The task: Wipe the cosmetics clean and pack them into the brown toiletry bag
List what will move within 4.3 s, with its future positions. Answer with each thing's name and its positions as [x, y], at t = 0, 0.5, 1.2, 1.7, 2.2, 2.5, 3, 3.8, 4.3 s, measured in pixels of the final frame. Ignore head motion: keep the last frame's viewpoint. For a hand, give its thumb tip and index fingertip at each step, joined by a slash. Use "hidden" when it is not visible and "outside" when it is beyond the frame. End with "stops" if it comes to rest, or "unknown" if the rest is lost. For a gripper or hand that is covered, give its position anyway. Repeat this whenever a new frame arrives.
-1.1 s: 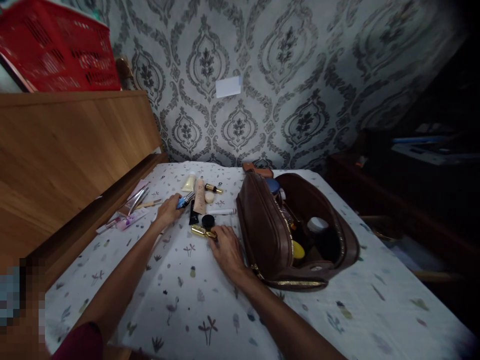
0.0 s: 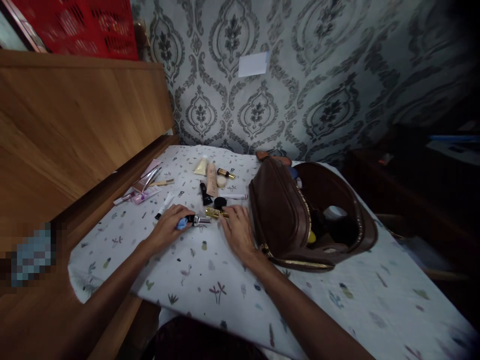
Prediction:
small blue cloth: [182, 223] [193, 220] [190, 229] [190, 228] [194, 233] [192, 231] [192, 227] stops
dark bottle with silver cap: [197, 220] [199, 229] [200, 233] [199, 233] [201, 233] [200, 229] [199, 231] [195, 232] [193, 232]
left hand: [191, 221]/[195, 215] [201, 223]/[197, 216] [196, 233]/[196, 215] [192, 231]/[196, 220] [198, 225]/[193, 226] [192, 219]/[190, 225] [192, 214]/[186, 228] [194, 214]/[188, 227] [199, 214]/[190, 228]
right hand: [221, 217]/[219, 212] [199, 234]/[200, 232] [200, 236]/[196, 231] [199, 238]/[196, 232] [199, 237]/[197, 233] [197, 233]/[199, 235] [197, 233]/[202, 241] [200, 232]/[200, 228] [204, 232]/[203, 224]

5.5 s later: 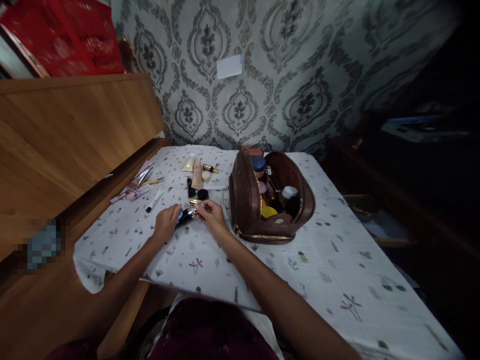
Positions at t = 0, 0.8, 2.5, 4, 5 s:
small blue cloth: [181, 215] [195, 219] [212, 196] [246, 181] [242, 183]
dark bottle with silver cap: [187, 216] [191, 221] [230, 187] hidden hidden
left hand: [180, 206]/[180, 217] [199, 203]/[192, 212] [229, 197]/[225, 191] [250, 182]/[255, 179] [247, 183]/[255, 177]
right hand: [192, 205]/[197, 208] [177, 228]/[182, 218] [235, 183]/[242, 176] [260, 169]/[253, 166] [261, 167]/[255, 163]

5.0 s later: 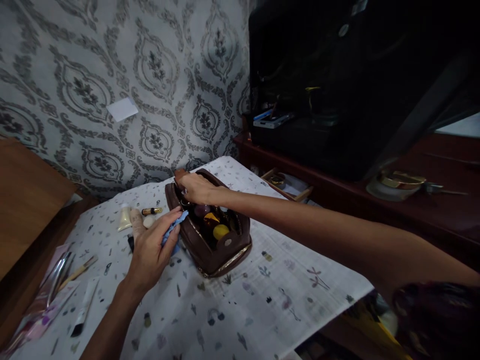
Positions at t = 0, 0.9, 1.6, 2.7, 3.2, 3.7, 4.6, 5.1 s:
small blue cloth: [173, 229] [127, 260] [121, 265] [130, 263] [105, 266] [124, 262] [142, 227] [149, 213]
left hand: [177, 227]/[184, 213] [130, 254]/[135, 252] [120, 258]/[126, 258] [127, 258]/[133, 258] [101, 262]/[109, 261] [128, 260]/[128, 250] [140, 218]/[144, 210] [150, 214]/[156, 209]
right hand: [189, 195]/[182, 192] [161, 221]/[180, 232] [145, 290]/[136, 289] [143, 288]/[138, 294] [142, 288]/[138, 296] [142, 289]/[138, 295] [145, 290]/[139, 296] [143, 290]/[139, 291]

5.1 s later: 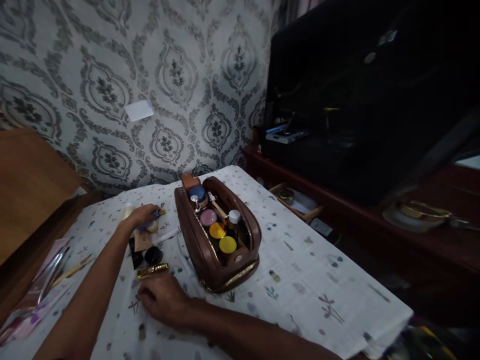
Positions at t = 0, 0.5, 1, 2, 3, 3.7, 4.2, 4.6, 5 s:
small blue cloth: [152, 215] [140, 234] [136, 283] [120, 295] [117, 302] [111, 305] [111, 301] [87, 300] [64, 310]
small bottle with black collar and gold cap: [159, 212] [145, 226] [148, 266] [138, 279] [135, 278] [129, 287] [130, 289] [125, 307] [129, 297]
left hand: [153, 216]/[160, 212] [141, 234]/[143, 224] [139, 280]/[147, 263] [118, 269]/[129, 266] [116, 272]/[128, 277] [113, 270]/[123, 274] [112, 270]/[120, 273] [79, 273]/[89, 273] [51, 292]/[60, 290]
right hand: [140, 297]/[135, 297] [145, 287]/[137, 285] [142, 273]/[143, 269] [136, 282]/[137, 275] [134, 277]/[143, 267] [130, 293]/[137, 281] [133, 294]/[135, 285] [140, 303]/[132, 305] [144, 292]/[138, 294]

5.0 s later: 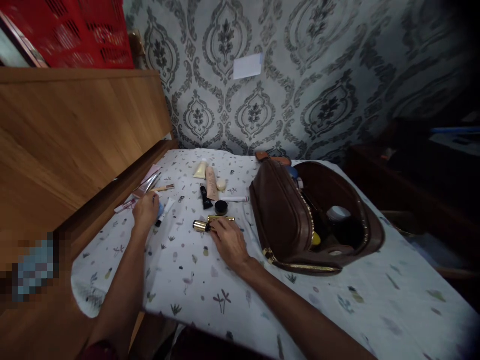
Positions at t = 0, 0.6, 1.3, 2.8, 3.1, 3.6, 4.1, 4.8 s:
small blue cloth: [161, 210] [173, 219] [197, 218] [188, 209] [189, 214] [194, 215] [192, 223] [197, 220]
slim white tube with black cap: [165, 211] [182, 208] [209, 206] hidden [202, 217] [208, 214] [209, 213] [219, 206]
left hand: [158, 195]/[159, 197] [187, 199]/[182, 204] [194, 200]/[194, 198] [217, 215]/[221, 211] [190, 199]/[191, 196] [195, 202]/[198, 201] [199, 204]/[197, 206] [211, 197]/[206, 202]
right hand: [213, 230]/[208, 228] [209, 229]/[205, 226] [212, 224]/[213, 217] [211, 225]/[215, 224] [213, 223]/[213, 219] [217, 219]/[220, 216] [221, 218]/[220, 214] [231, 209]/[231, 207]

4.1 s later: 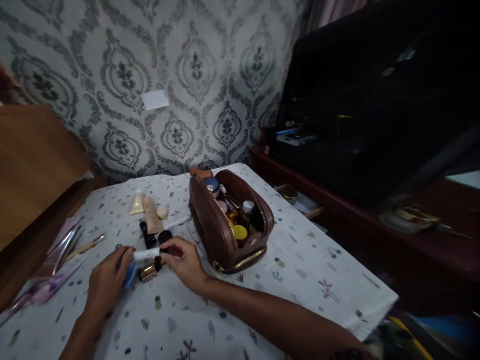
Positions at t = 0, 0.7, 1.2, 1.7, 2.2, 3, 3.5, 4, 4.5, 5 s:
small blue cloth: [130, 276] [127, 275] [157, 252] [203, 236] [203, 234] [221, 200] [210, 218] [207, 228] [207, 230] [205, 232]
slim white tube with black cap: [148, 254] [151, 246] [185, 221] [238, 185] [230, 161] [228, 164] [233, 155] [208, 173] hidden hidden
left hand: [132, 249]/[134, 251] [137, 240]/[138, 245] [165, 216]/[166, 222] [214, 204]/[216, 199] [212, 206]/[213, 199] [231, 179]/[226, 189] [219, 199]/[220, 194] [210, 207]/[215, 199] stops
right hand: [160, 255]/[158, 250] [160, 244]/[161, 242] [206, 219]/[200, 212] [260, 169]/[255, 162] [244, 147]/[243, 147] [239, 161]/[228, 159] [235, 144]/[229, 140] [210, 164]/[201, 160] [210, 173]/[203, 176] [222, 164]/[215, 168]

